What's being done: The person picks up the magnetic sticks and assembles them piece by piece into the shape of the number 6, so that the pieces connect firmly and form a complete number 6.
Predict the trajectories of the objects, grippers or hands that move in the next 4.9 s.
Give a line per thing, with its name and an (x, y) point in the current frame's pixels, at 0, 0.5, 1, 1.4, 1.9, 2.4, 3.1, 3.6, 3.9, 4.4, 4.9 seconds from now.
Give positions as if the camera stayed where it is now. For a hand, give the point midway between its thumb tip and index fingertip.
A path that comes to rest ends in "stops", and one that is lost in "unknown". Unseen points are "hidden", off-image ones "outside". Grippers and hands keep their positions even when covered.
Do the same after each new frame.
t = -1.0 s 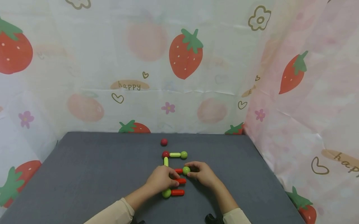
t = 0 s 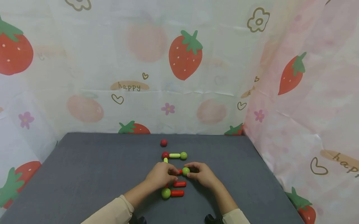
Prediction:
red magnetic stick: (179, 184) (179, 184) (179, 184) (179, 184) (179, 184) (179, 184) (178, 185) (186, 180) (192, 179) (192, 179) (189, 181)
right hand: (183, 166) (183, 166) (183, 166) (182, 165) (181, 177) (181, 179) (179, 180) (185, 177) (190, 176) (190, 177) (187, 176)

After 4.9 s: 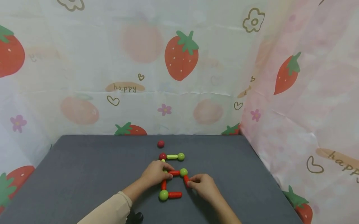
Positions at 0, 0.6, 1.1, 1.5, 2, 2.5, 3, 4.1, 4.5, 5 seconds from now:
left hand: (172, 169) (172, 170) (172, 170) (170, 170) (171, 190) stops
right hand: (185, 177) (183, 178) (183, 177) (183, 177) (182, 178) (182, 178) (182, 178) (174, 151) (165, 140) (161, 140)

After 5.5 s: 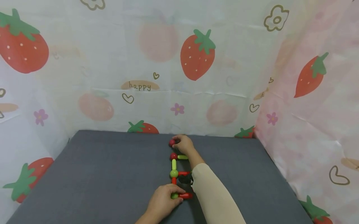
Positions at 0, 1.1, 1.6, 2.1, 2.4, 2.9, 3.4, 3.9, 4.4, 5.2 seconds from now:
dark red magnetic ball: (172, 143) (178, 144) (189, 160) (195, 178) (196, 182) (197, 191) (197, 197) stops
right hand: (171, 140) (175, 142) (186, 157) (192, 173) (192, 177) (194, 185) (193, 191) (193, 191) (193, 186) (193, 178)

